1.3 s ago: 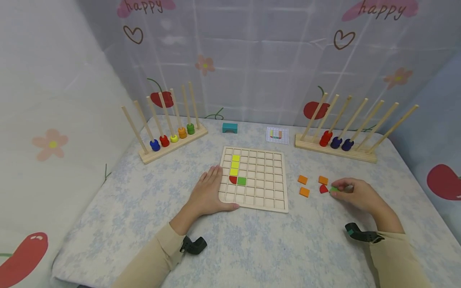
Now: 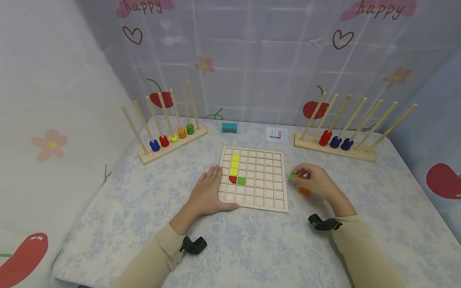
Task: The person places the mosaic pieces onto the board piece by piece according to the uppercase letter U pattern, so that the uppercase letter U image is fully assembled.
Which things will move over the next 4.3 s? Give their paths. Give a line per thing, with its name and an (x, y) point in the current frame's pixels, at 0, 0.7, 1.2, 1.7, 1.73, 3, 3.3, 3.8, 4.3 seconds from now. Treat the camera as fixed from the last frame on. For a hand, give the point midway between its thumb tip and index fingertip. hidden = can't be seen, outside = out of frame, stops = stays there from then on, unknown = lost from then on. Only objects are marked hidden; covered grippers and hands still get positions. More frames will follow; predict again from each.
green square tile: (293, 176) (255, 178) (250, 179) stops
right hand: (293, 177) (255, 179) (250, 181) (251, 185) (252, 185) (320, 186) (321, 189) (321, 191) (315, 188)

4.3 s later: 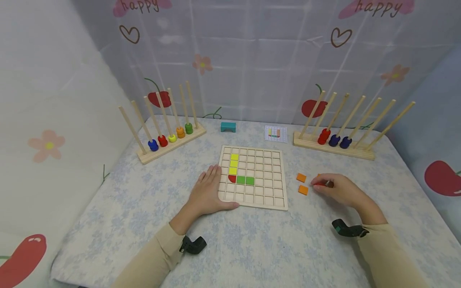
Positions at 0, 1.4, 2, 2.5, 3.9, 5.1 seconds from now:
red quarter-circle tile: (319, 183) (271, 175) (262, 177) (260, 180) stops
right hand: (314, 186) (270, 176) (261, 181) (259, 182) (292, 173) (302, 177)

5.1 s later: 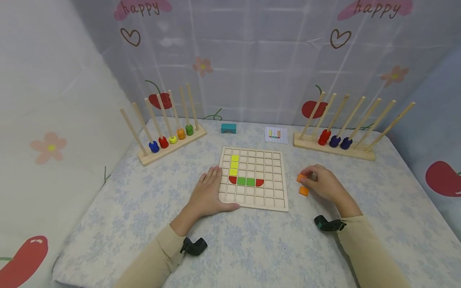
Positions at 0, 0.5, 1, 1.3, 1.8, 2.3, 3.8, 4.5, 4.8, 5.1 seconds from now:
orange square tile: (301, 178) (291, 173) (267, 170) (262, 172) (260, 174) stops
right hand: (302, 178) (291, 173) (266, 171) (262, 172) (260, 174) (260, 174) (300, 181) (303, 186) stops

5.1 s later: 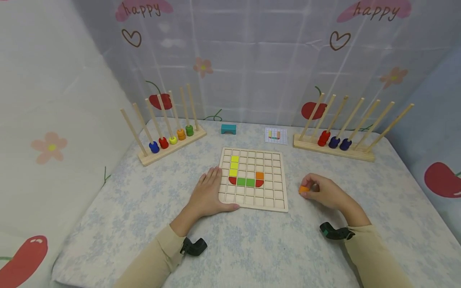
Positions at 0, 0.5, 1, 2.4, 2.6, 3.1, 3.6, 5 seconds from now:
orange square tile: (304, 189) (286, 175) (266, 167) (259, 169) stops
orange square tile: (322, 179) (322, 179) (322, 179) (322, 179) (322, 179) hidden hidden (294, 165)
right hand: (303, 189) (285, 176) (265, 167) (260, 168) (263, 166) (291, 165) (316, 172) (295, 165)

